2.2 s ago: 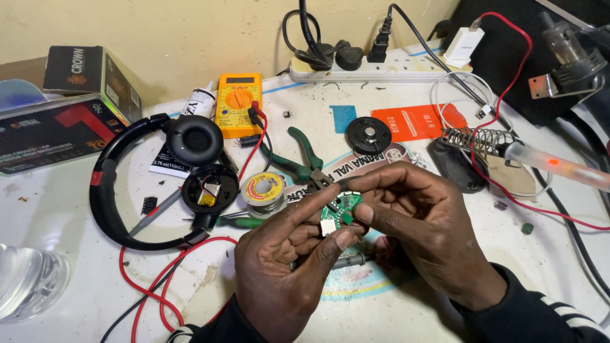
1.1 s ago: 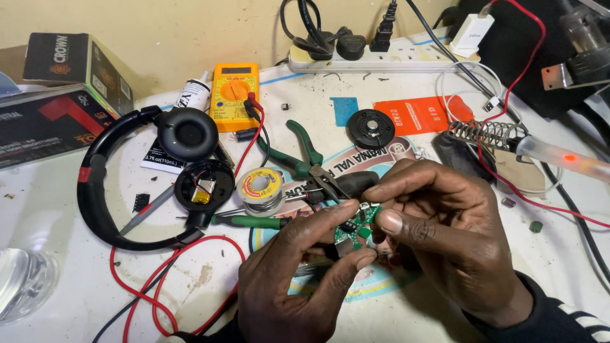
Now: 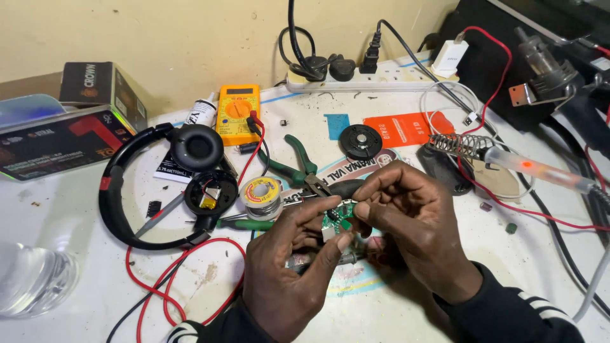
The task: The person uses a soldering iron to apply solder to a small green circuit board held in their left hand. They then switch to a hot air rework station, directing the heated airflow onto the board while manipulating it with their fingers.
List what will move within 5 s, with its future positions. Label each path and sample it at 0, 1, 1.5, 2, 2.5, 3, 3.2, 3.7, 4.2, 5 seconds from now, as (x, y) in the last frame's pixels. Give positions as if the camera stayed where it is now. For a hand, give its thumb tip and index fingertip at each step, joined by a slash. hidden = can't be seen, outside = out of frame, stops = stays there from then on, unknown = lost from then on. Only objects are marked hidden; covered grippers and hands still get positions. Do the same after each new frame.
small green circuit board: (339, 221) (343, 216) (354, 226) (372, 240) hidden hidden hidden (367, 231) stops
soldering iron with clear handle: (524, 165) (524, 165) (524, 166) (551, 266) (466, 267) (548, 282) (510, 277) (470, 259) (444, 254) (487, 261)
left hand: (346, 239)/(335, 198) (337, 225)/(329, 224) (348, 239)/(351, 220) (368, 242)/(372, 239) (408, 289)/(405, 267) (408, 290)/(409, 266) (372, 269)/(394, 254) (320, 231)/(334, 224) (327, 234)/(339, 228) (321, 234)/(333, 225)
right hand: (357, 205)/(365, 200) (385, 204)/(384, 194) (574, 174)/(554, 151) (541, 236)/(590, 273) (455, 274)/(460, 266) (532, 274)/(539, 270) (516, 267)/(521, 244) (464, 263)/(449, 235) (450, 271)/(462, 243) (477, 262)/(475, 240)

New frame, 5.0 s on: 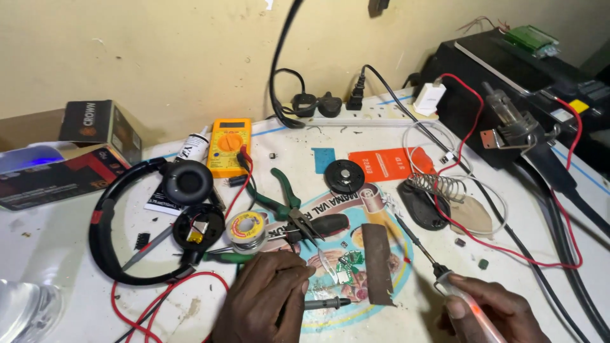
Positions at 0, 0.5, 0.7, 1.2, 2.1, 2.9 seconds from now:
soldering iron with clear handle: (462, 297) outside outside (572, 269) (605, 235) (605, 235)
left hand: (300, 278)/(312, 269) (315, 297)/(322, 290) (333, 306)/(341, 293) (363, 317)/(358, 296) (351, 303)/(350, 281) (354, 299)/(350, 283)
right hand: (448, 302)/(447, 280) (466, 307)/(466, 290) (506, 305)/(510, 297) (530, 220)/(531, 229) outside (559, 148)/(578, 111)

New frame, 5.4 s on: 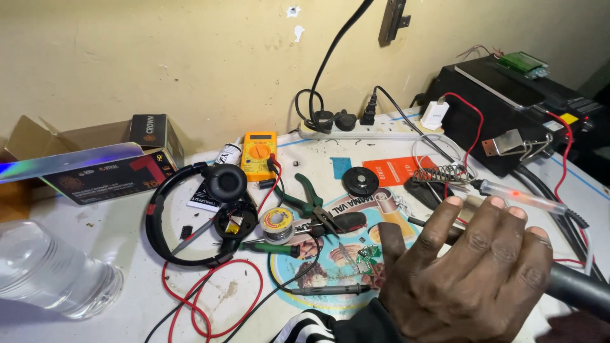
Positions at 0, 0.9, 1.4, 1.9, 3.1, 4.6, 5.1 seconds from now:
small green circuit board: (368, 258) (368, 258) (368, 258) (368, 258) hidden (349, 223) (335, 224)
green-handled pliers: (314, 207) (312, 201) (328, 203) (328, 201) (336, 196) stops
left hand: (537, 259)/(534, 237) (321, 237)/(324, 211) (316, 239)/(336, 221) (335, 227)/(343, 219) (380, 257)/(376, 252) (345, 221)/(349, 202) (333, 215)/(339, 208)

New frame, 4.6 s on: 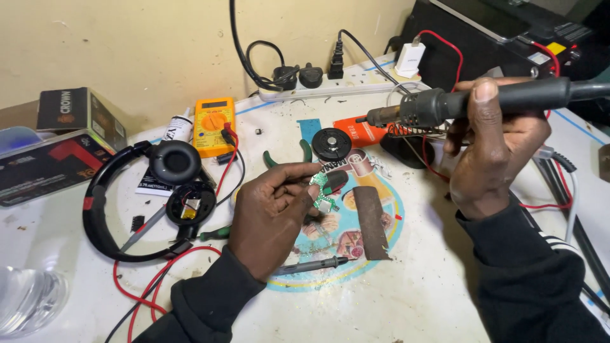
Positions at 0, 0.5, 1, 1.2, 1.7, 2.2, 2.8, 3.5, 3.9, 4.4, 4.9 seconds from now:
small green circuit board: (322, 191) (308, 193) (311, 201) (311, 201) (311, 206) (310, 208) (306, 202) (312, 209) stops
black hot air gun: (462, 104) (457, 105) (454, 108) (455, 108) (454, 108) (454, 108) (455, 109) (456, 110) (455, 110) (453, 111) (449, 112)
left hand: (315, 189)/(319, 167) (302, 184)/(309, 175) (303, 191)/(310, 186) (320, 212)/(313, 186) (313, 220)/(318, 192) (319, 216)/(317, 191) (305, 210)/(316, 188) (313, 218)/(330, 197) (326, 218)/(328, 197) (306, 208)/(317, 199) (307, 202)/(313, 194)
right hand: (486, 86)/(467, 94) (483, 87)/(466, 95) (479, 89)/(464, 95) (477, 88)/(462, 98) (474, 90)/(460, 98) (474, 90)/(460, 96) (473, 94)/(461, 95) (477, 93)/(462, 93) (477, 95)/(465, 93) (472, 97)/(461, 96) (468, 96)/(460, 99)

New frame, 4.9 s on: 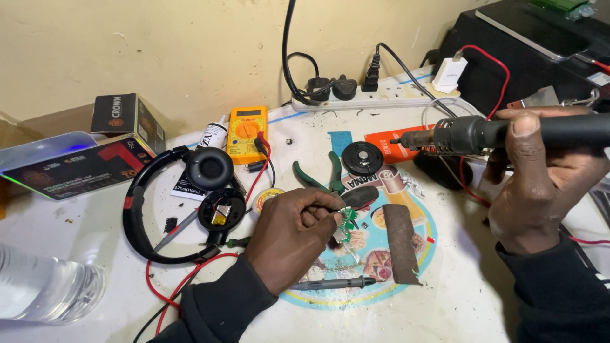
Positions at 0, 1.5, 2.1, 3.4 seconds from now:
black hot air gun: (499, 133) (521, 153) (498, 169) (425, 88)
black multimeter probe: (336, 283) (336, 283) (344, 283) (371, 324)
left hand: (338, 216)/(344, 208) (267, 244)/(275, 220) (335, 289)/(344, 275) (374, 307)/(367, 272)
right hand: (524, 119)/(512, 120) (579, 116)/(518, 145) (520, 119)/(503, 141) (407, 41)/(415, 71)

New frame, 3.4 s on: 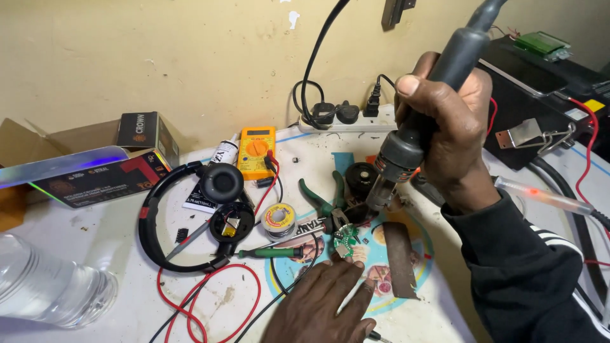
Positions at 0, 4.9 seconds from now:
black hot air gun: (421, 122) (379, 144)
right hand: (406, 84)/(413, 108) (354, 120)/(367, 149)

